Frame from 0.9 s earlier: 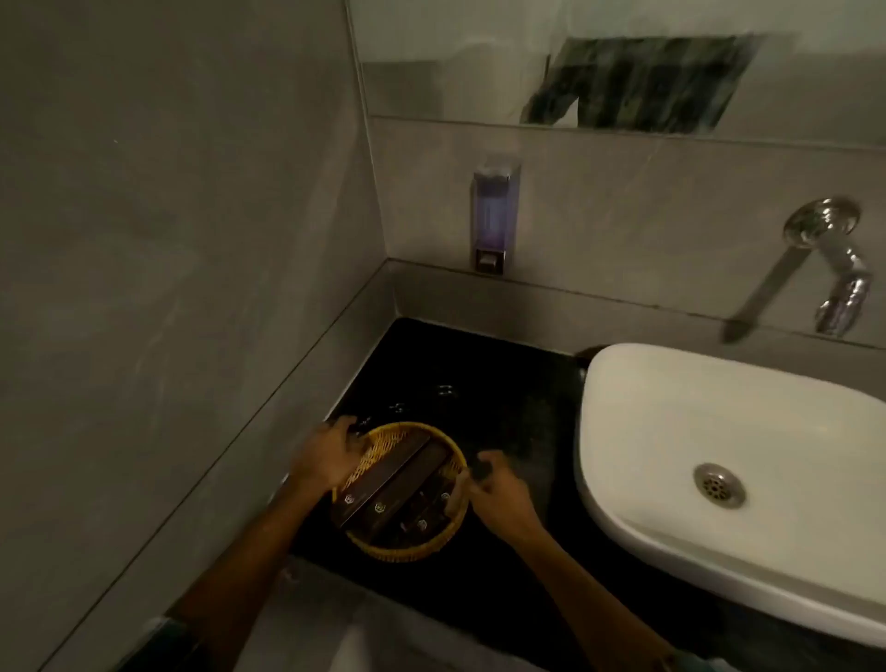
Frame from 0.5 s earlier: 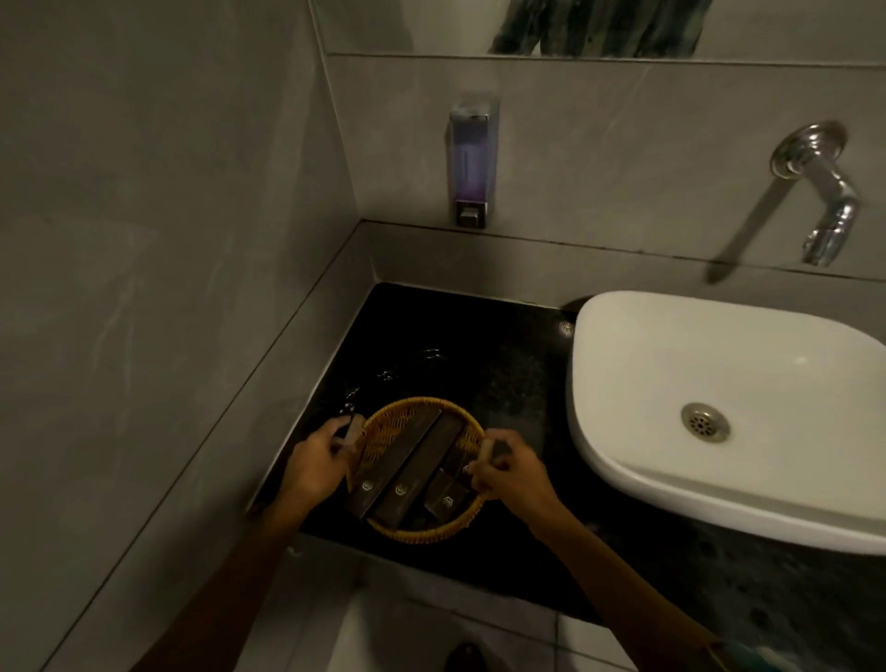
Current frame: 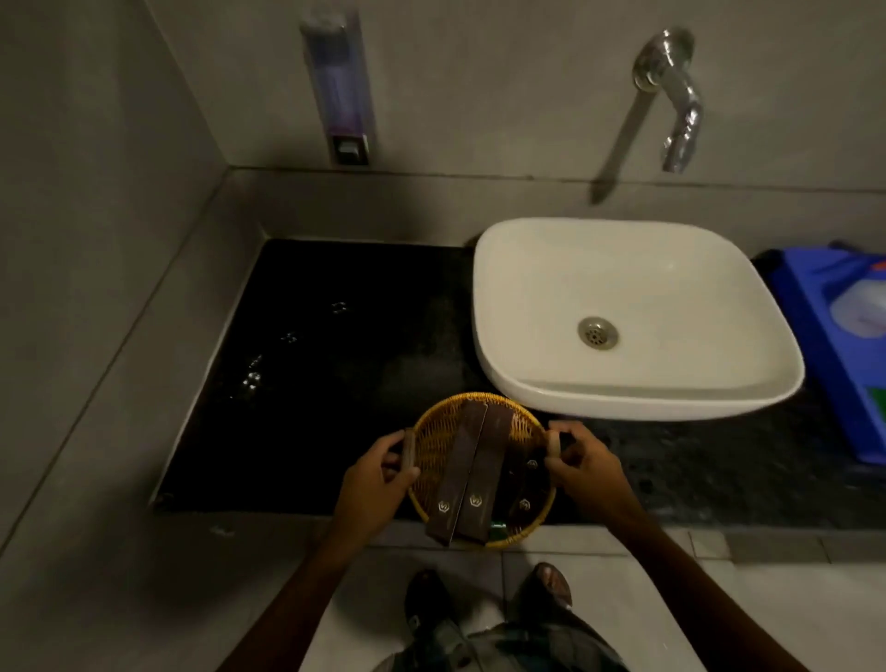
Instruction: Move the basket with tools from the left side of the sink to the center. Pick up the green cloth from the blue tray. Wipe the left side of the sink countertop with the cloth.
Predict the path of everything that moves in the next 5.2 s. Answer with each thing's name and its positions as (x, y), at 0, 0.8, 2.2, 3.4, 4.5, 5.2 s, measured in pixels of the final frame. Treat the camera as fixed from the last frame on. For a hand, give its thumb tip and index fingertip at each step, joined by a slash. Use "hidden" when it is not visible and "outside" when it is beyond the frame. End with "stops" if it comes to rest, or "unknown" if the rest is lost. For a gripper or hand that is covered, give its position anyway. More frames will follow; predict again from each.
round wicker basket with tools: (480, 470) (466, 455) stops
folded green cloth: hidden outside (727, 350) (213, 449) (252, 377) (335, 298)
left hand: (414, 472)/(404, 433) (847, 383)/(859, 360) (694, 356)/(682, 341) (262, 444)/(218, 419) (293, 379)/(274, 358) (369, 311)/(358, 295)
right hand: (544, 463)/(546, 429) outside (717, 348)/(704, 330) (408, 328)/(434, 309) (415, 322)/(433, 301) (421, 318)/(432, 305)

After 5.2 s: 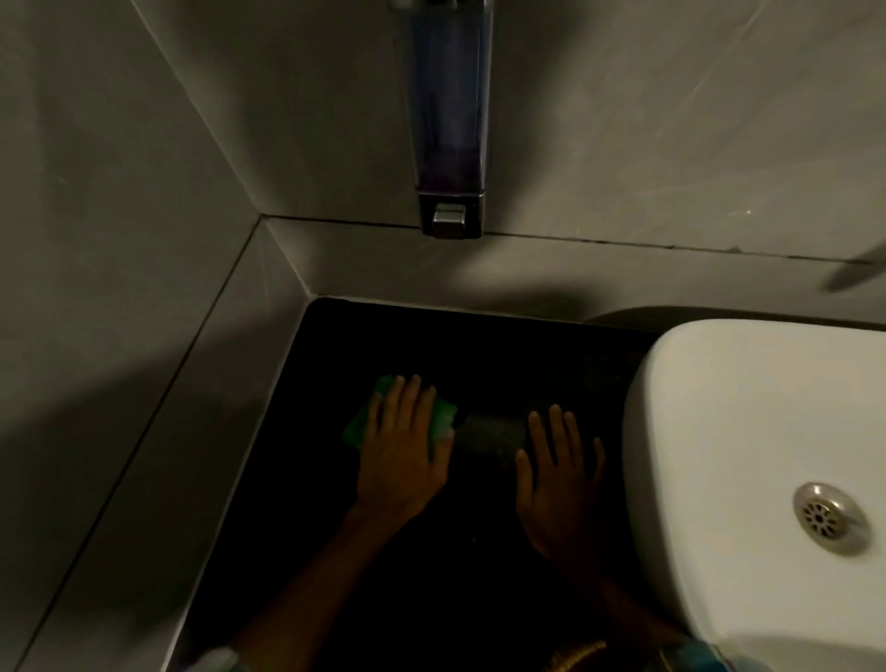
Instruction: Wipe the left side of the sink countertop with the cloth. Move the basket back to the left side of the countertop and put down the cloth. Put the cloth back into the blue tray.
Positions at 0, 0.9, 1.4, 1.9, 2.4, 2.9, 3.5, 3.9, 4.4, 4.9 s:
round wicker basket with tools: (584, 661) (584, 661) (584, 661) (584, 661) (584, 661) outside outside outside stops
folded green cloth: (400, 418) (479, 435) (357, 620) (375, 611) (476, 495) (480, 522) (480, 522) (474, 498) (477, 503) outside
left hand: (448, 435)/(430, 397) (520, 454)/(512, 410) (416, 583)/(391, 526) (359, 572)/(348, 521) (468, 527)/(474, 481) outside (341, 650)/(330, 580) (303, 595)/(284, 532) (423, 556)/(409, 495) outside
right hand: (525, 451)/(538, 420) (567, 444)/(574, 413) (458, 568)/(457, 538) (404, 573)/(414, 535) (517, 514)/(527, 475) outside outside/(556, 646) (520, 524)/(545, 504) (491, 494)/(498, 480) outside

